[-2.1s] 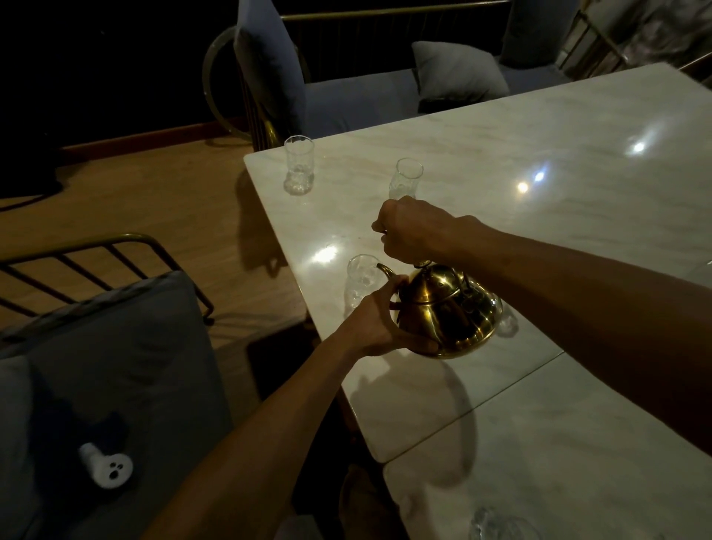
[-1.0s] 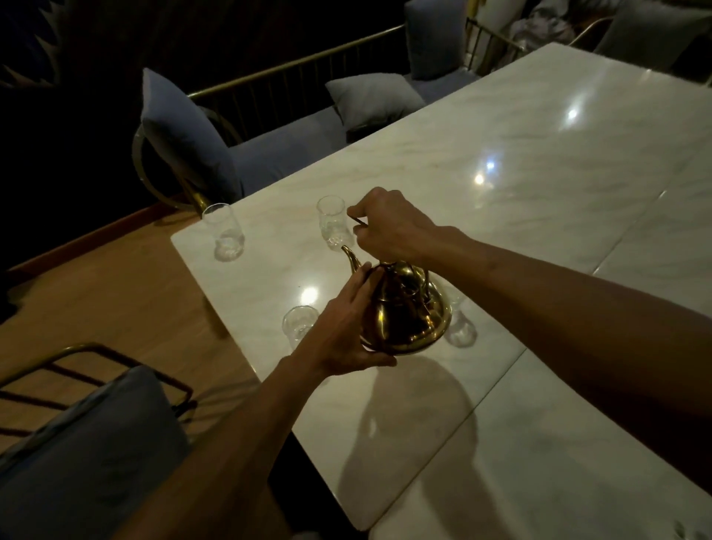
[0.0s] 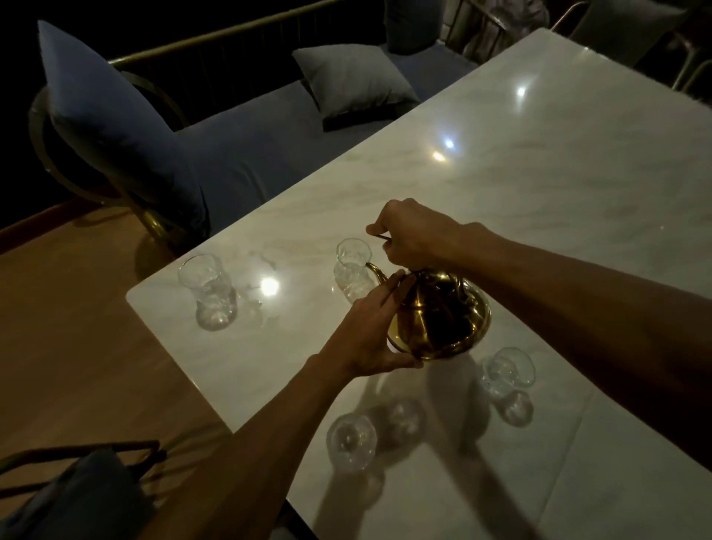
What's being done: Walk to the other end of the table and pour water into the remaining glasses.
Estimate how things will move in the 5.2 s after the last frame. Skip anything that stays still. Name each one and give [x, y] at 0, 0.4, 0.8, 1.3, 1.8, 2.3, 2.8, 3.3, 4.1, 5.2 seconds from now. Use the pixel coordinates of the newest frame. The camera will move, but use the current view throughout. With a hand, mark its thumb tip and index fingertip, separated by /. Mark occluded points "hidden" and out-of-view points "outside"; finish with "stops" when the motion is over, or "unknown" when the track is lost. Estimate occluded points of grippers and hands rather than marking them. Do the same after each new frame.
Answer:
gold metal teapot: [438, 313] [427, 294] [426, 286] [430, 282] [434, 281] [433, 279] [434, 280] [437, 279] [425, 292] [279, 288]
left hand: [427, 361]/[412, 273] [413, 335]/[396, 257] [411, 322]/[394, 251] [414, 319]/[398, 248] [419, 318]/[402, 248] [417, 316]/[399, 245] [419, 317]/[403, 246] [421, 316]/[404, 244] [410, 324]/[406, 257] [273, 334]/[231, 261]
right hand: [389, 246]/[371, 223] [370, 235]/[355, 217] [361, 233]/[348, 216] [365, 229]/[350, 209] [355, 227]/[352, 210] [355, 222]/[354, 211] [356, 222]/[356, 213] [358, 219]/[357, 209] [367, 215]/[370, 213] [174, 248]/[172, 239]

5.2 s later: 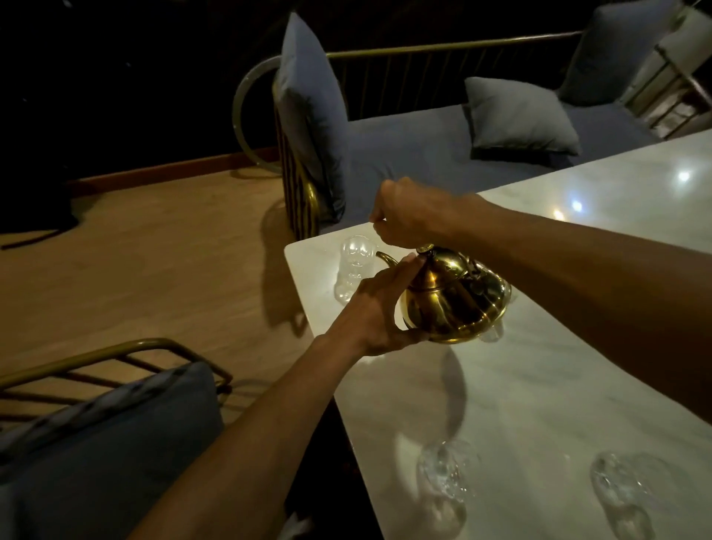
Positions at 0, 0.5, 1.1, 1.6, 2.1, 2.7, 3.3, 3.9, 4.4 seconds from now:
gold metal teapot: [453, 295] [442, 276] [437, 267] [438, 273] [428, 270] [427, 268] [428, 276] [431, 278] [447, 298]
left hand: [428, 334]/[416, 255] [425, 315]/[402, 240] [423, 306]/[399, 234] [421, 311]/[403, 240] [411, 305]/[398, 239] [412, 301]/[399, 237] [410, 307]/[400, 238] [411, 311]/[403, 242] [416, 333]/[431, 254]
right hand: [379, 227]/[374, 218] [361, 223]/[355, 208] [357, 214]/[352, 202] [363, 215]/[357, 202] [357, 213]/[352, 199] [358, 209]/[354, 196] [360, 214]/[356, 200] [364, 210]/[363, 196] [408, 206]/[409, 207]

